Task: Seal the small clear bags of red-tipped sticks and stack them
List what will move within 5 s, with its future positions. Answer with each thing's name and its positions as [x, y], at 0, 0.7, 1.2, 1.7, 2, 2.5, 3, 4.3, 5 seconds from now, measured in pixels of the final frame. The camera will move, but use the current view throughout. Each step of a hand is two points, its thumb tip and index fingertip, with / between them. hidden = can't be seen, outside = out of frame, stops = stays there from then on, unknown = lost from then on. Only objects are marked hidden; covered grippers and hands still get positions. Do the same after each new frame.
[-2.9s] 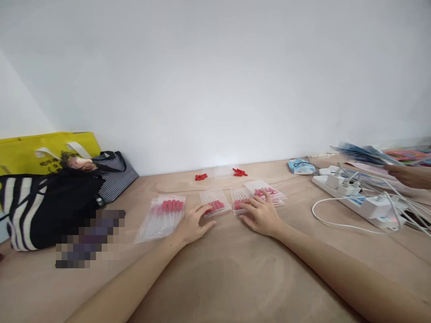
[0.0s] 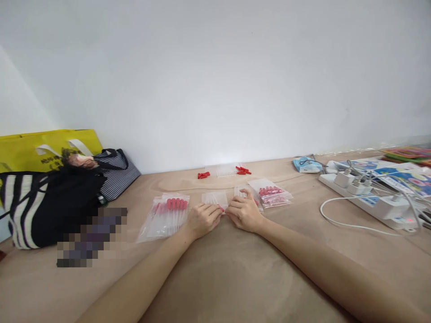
clear bag of red-tipped sticks: [215, 203] [216, 204] [218, 205] [216, 205] [216, 204] [218, 204] [243, 197] [249, 191] [249, 191]
clear bag of red-tipped sticks: [172, 215] [172, 215] [172, 215] [172, 215] [172, 215] [172, 215] [175, 215] [204, 206] [221, 208]
left hand: [221, 213]/[222, 213] [206, 218]/[209, 218] [210, 219]/[213, 218] [215, 218]/[216, 219] [214, 215]/[214, 218] [213, 218]/[211, 220] [182, 203]/[178, 197] [203, 196]/[200, 190] [214, 213]/[217, 207]
right hand: [228, 211]/[227, 214] [229, 213]/[230, 214] [227, 214]/[228, 216] [224, 213]/[223, 216] [221, 213]/[222, 217] [230, 209]/[232, 213] [251, 197]/[251, 202] [220, 211]/[224, 189] [231, 212]/[221, 206]

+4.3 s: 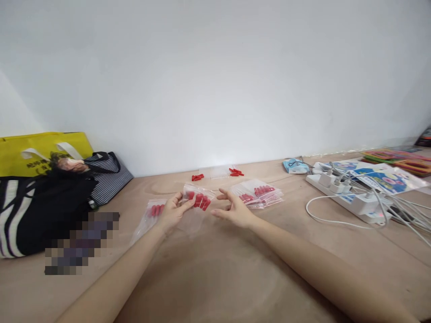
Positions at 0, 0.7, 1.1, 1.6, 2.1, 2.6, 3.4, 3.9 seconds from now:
clear bag of red-tipped sticks: [195, 207] [212, 208] stops
left hand: [197, 199]/[194, 193] [208, 214]/[210, 209] [211, 227]/[215, 215] [214, 229]/[217, 225] [222, 224]/[223, 220] [222, 222]/[223, 223] [221, 223]/[220, 226] [204, 225]/[205, 228]
right hand: [213, 212]/[216, 191] [224, 214]/[214, 208] [228, 219]/[222, 215] [230, 217]/[232, 221] stops

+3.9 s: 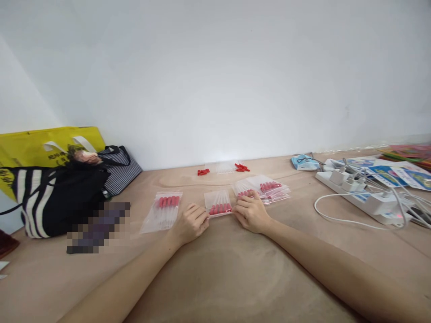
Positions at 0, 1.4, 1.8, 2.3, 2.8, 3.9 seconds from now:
clear bag of red-tipped sticks: [218, 204] [252, 190] stops
clear bag of red-tipped sticks: [164, 212] [184, 218] [190, 217] [220, 201] [216, 199] [216, 202]
left hand: [209, 217]/[210, 220] [182, 216]/[197, 207] [205, 223]/[209, 211] [214, 222]/[217, 214] [210, 216]/[211, 218] [208, 216]/[211, 215]
right hand: [234, 211]/[235, 213] [269, 186]/[269, 190] [246, 211]/[241, 210] [241, 211]/[236, 209] [232, 209]/[237, 212] [235, 208]/[238, 211]

